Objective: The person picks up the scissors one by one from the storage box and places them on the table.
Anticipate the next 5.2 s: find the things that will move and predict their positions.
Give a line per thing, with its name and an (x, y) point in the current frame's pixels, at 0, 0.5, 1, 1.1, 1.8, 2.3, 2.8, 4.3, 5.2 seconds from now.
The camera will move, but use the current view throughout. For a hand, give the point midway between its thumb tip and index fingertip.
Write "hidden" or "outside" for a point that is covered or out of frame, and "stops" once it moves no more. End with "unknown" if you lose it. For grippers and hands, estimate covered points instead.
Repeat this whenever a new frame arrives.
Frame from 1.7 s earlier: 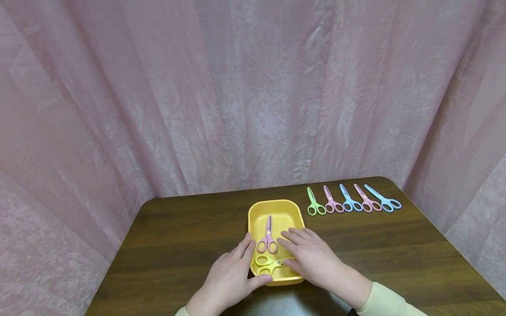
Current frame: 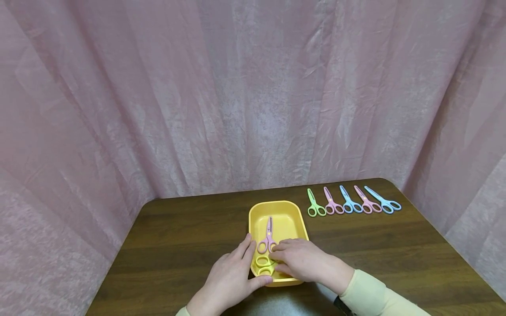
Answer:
pink scissors: (270, 236) (275, 239) (275, 239) (275, 238) (276, 239) (276, 239) (275, 235) (310, 227) (326, 230)
right hand: (271, 262) (275, 257) (271, 255) (270, 255) (275, 253) (274, 252) (276, 250) (306, 243) (321, 246)

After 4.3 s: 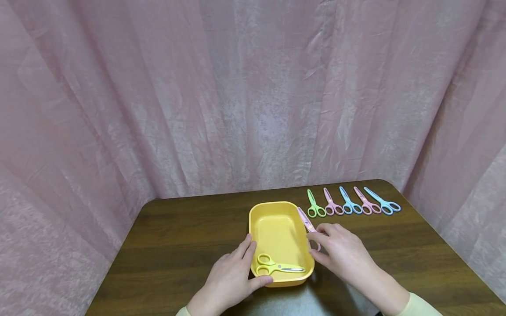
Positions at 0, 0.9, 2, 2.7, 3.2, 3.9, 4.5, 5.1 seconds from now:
pink scissors: (310, 227) (326, 230) (328, 244) (329, 246) (330, 247) (329, 247) (328, 241) (327, 238)
right hand: (306, 243) (321, 246) (325, 258) (324, 264) (323, 269) (321, 274) (319, 266) (316, 261)

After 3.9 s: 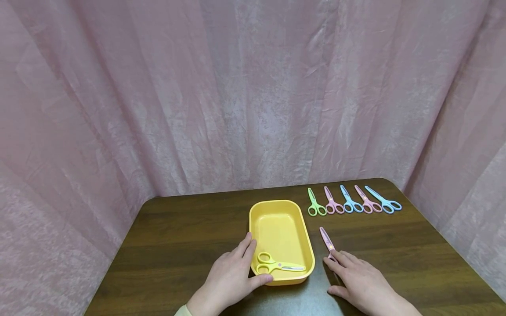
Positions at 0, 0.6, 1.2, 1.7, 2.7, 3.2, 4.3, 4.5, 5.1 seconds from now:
right hand: (322, 273) (319, 265) (317, 260) (317, 259) (315, 246) (302, 240) (276, 262) (279, 266) (284, 267)

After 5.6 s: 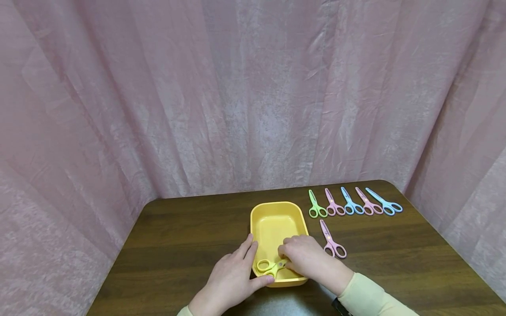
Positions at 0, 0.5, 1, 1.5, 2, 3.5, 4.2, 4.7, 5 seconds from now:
yellow scissors: (279, 265) (279, 258) (279, 254) (277, 255) (278, 255) (277, 244) (277, 243) stops
right hand: (285, 263) (283, 256) (283, 253) (279, 257) (276, 258) (275, 259) (278, 258) stops

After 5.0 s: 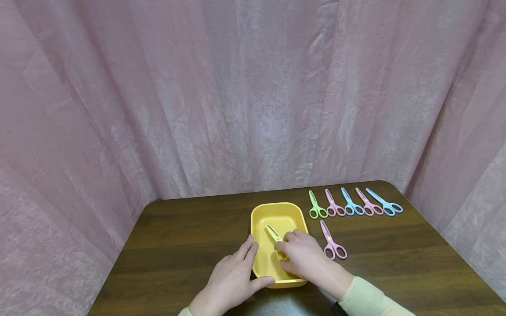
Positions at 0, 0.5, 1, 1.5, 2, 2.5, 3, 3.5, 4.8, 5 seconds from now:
yellow scissors: (279, 241) (283, 235) (289, 233) (300, 232) (310, 228) (323, 224) (338, 226) (348, 228) (350, 237) (350, 238)
right hand: (278, 255) (280, 251) (286, 251) (295, 248) (306, 244) (319, 239) (332, 241) (343, 243) (345, 251) (344, 252)

